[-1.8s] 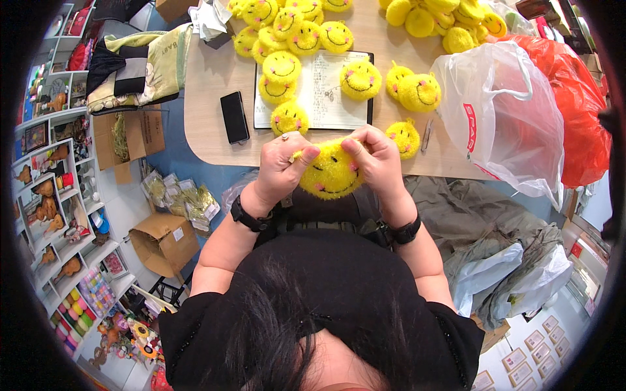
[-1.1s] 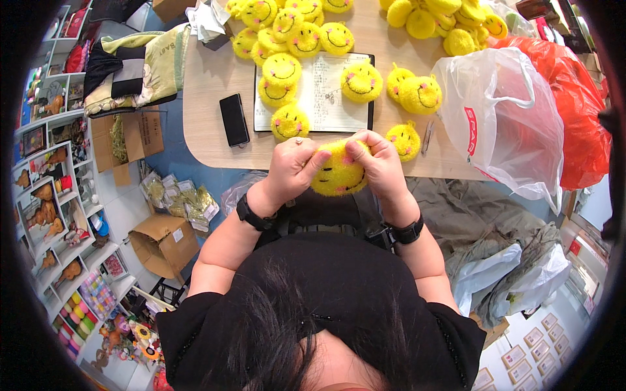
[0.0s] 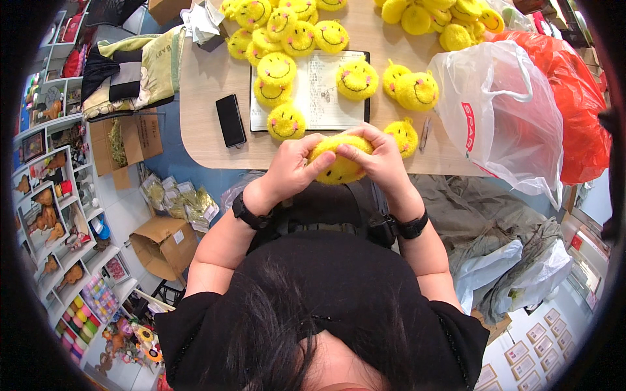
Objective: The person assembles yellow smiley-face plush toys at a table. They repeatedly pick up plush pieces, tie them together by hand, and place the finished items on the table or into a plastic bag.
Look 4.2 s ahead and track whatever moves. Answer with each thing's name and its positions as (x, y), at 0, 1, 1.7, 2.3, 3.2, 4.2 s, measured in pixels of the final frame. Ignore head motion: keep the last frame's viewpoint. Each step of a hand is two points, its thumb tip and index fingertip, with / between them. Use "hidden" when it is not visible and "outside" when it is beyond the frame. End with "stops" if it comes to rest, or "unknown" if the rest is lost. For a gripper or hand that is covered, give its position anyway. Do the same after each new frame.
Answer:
yellow smiley plush: (339, 160) (339, 168) (350, 162) (350, 163) (354, 159) (355, 139)
left hand: (334, 153)/(332, 150) (342, 165)/(342, 153) (331, 148)/(330, 155) (345, 157)/(348, 147) (354, 157)/(355, 146) (331, 126)/(344, 130)
right hand: (340, 146)/(340, 138) (335, 151)/(335, 142) (360, 138)/(355, 137) (355, 142)/(352, 124) (350, 142)/(348, 122) (376, 121)/(365, 121)

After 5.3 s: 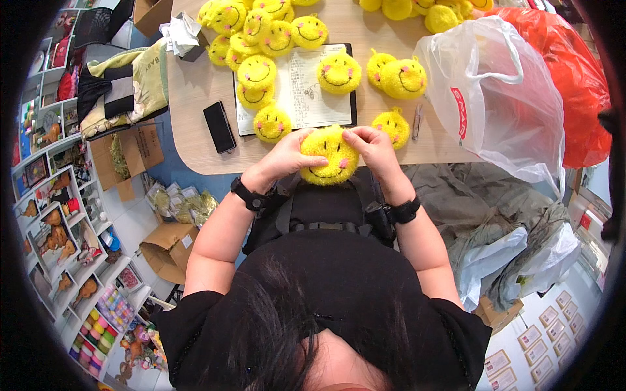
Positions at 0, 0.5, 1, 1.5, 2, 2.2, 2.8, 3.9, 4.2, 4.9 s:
yellow smiley plush: (328, 156) (330, 158) (321, 126) (315, 125) (325, 141) (326, 142) (365, 143) (351, 126) stops
needle with thin thread: hidden hidden hidden hidden hidden hidden hidden (311, 131) (316, 134) (303, 150)
left hand: (328, 163)/(331, 137) (332, 163)/(338, 141) (320, 135)/(321, 116) (303, 119)/(312, 111) (320, 153)/(326, 133) (324, 152)/(329, 134) (322, 133)/(324, 128) (316, 137)/(317, 136) (295, 149)/(297, 148) (301, 152)/(303, 153)
right hand: (344, 133)/(341, 135) (337, 129)/(333, 131) (332, 137)/(336, 124) (328, 145)/(329, 130) (332, 141)/(334, 132) (333, 150)/(336, 136) (367, 153)/(374, 138) (316, 113)/(309, 121) (350, 99)/(347, 103) (307, 153)/(303, 150)

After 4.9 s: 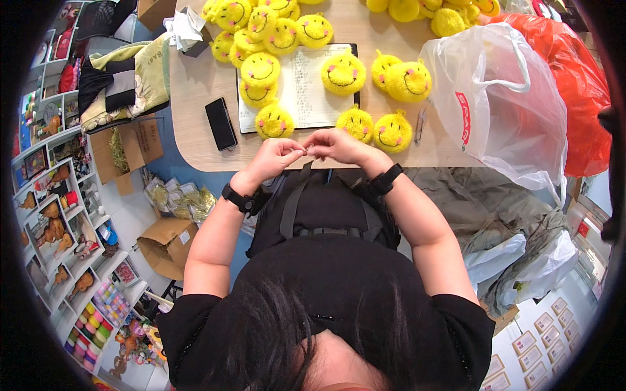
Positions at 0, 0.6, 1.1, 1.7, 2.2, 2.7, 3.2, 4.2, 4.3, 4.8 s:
yellow smiley plush: (354, 127) (354, 127) (354, 127) (354, 127) (354, 127) (354, 127) (354, 127) (352, 129) (352, 130) (343, 139)
needle with thin thread: (305, 151) (312, 133) (285, 138) (285, 158) (322, 148) (332, 143) (344, 132) (352, 109) (350, 109) (341, 123)
left hand: (303, 152)/(304, 153) (265, 153)/(266, 157) (213, 164)/(213, 170) (203, 135)/(208, 153) (308, 136)/(319, 148) (326, 134)/(335, 147) (330, 121)/(346, 128) (344, 117)/(342, 118) (343, 117)/(342, 119) (335, 124)/(334, 125)
right hand: (309, 153)/(305, 150) (360, 106)/(359, 106) (347, 115)/(349, 115) (322, 160)/(324, 159) (331, 147)/(329, 133) (338, 147)/(335, 145) (349, 135)/(345, 135) (359, 108)/(361, 112) (355, 107)/(359, 111) (349, 127)/(347, 126)

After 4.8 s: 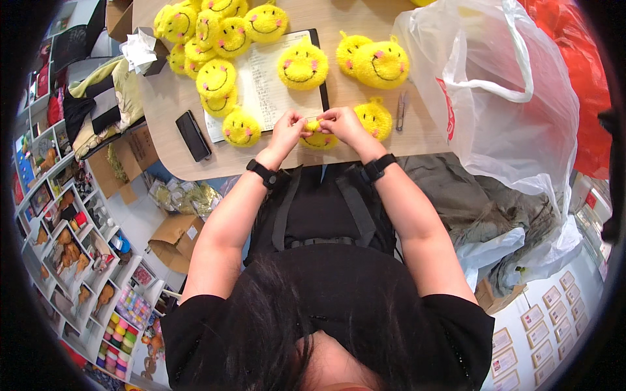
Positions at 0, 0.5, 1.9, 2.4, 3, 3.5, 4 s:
yellow smiley plush: (317, 134) (360, 156) (359, 138) (345, 149) (317, 140) (304, 128) (296, 113)
yellow smiley plush: (372, 121) (372, 121) (376, 138) (358, 149) (309, 109) (304, 106) (306, 100)
needle with thin thread: (312, 118) (364, 122) (376, 112) (357, 123) (312, 128) (310, 124) (308, 124)
left hand: (305, 119)/(305, 120) (359, 121)/(355, 119) (369, 117)/(365, 117) (351, 126)/(348, 127) (310, 122)/(309, 123) (306, 123)/(308, 122) (305, 125)/(306, 121)
right hand: (319, 122)/(318, 120) (369, 130)/(367, 129) (383, 111)/(384, 107) (364, 122)/(363, 119) (318, 127)/(324, 132) (314, 130)/(310, 126) (314, 132)/(305, 122)

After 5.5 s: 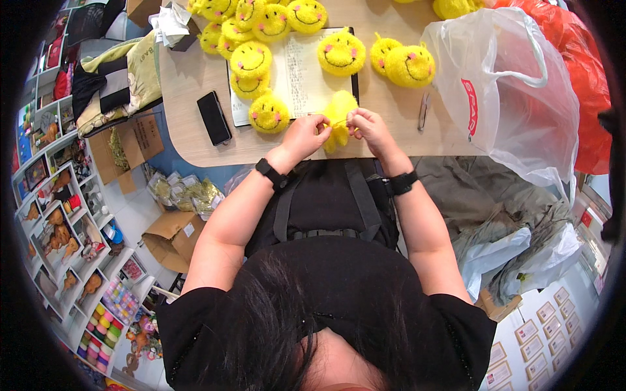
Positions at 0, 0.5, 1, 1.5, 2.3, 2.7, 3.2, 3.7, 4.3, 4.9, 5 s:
yellow smiley plush: (333, 135) (327, 103) (326, 99) (324, 97) (331, 105) stops
yellow smiley plush: (341, 111) (341, 97) stops
pair of yellow smiley plushes: (341, 54) (341, 54) (341, 57) (365, 69) (363, 112) (364, 108) (364, 109) (364, 110) (364, 110) (361, 128) (362, 134)
needle with thin thread: (338, 124) (343, 124) (324, 99) (322, 86) (360, 110) (361, 109) (365, 108) (366, 111) (366, 107) (362, 109) (361, 110)
left hand: (328, 129)/(326, 123) (335, 129)/(339, 118) (322, 97)/(328, 100) (318, 85)/(326, 88) (354, 108)/(355, 113) (354, 107)/(355, 112) (359, 108)/(360, 111) (363, 112)/(361, 112) (363, 106)/(366, 103) (360, 112)/(355, 115) (360, 113)/(358, 115)
right hand: (350, 117)/(349, 121) (349, 123)/(353, 121) (339, 40)/(353, 42) (356, 71)/(374, 60) (376, 113)/(376, 106) (377, 106)/(378, 103) (370, 108)/(372, 106) (371, 110)/(373, 109) (364, 114)/(366, 110) stops

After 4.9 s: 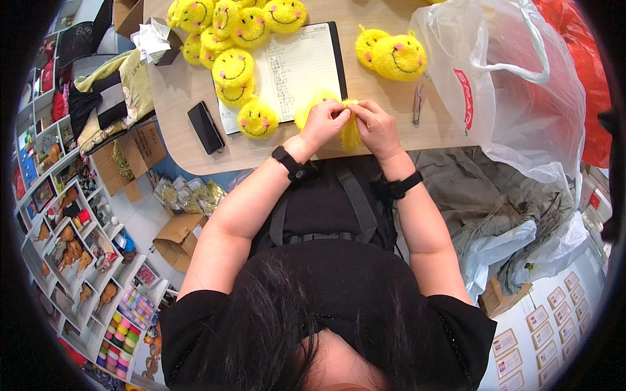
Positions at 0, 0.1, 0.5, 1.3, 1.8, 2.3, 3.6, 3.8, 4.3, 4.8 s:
pair of yellow smiley plushes: (350, 128) (351, 134) (352, 134) (355, 128) (353, 126) (356, 126) (350, 143) (351, 143) (346, 143) (349, 125)
right hand: (355, 114)/(351, 107) (354, 112)/(351, 107) (349, 112)/(354, 113) (355, 113)/(355, 109) (356, 112)/(359, 112) (356, 120)/(360, 117) (352, 115)/(352, 114) (351, 115)/(351, 112) (350, 113)/(349, 112) (354, 110)/(354, 106)

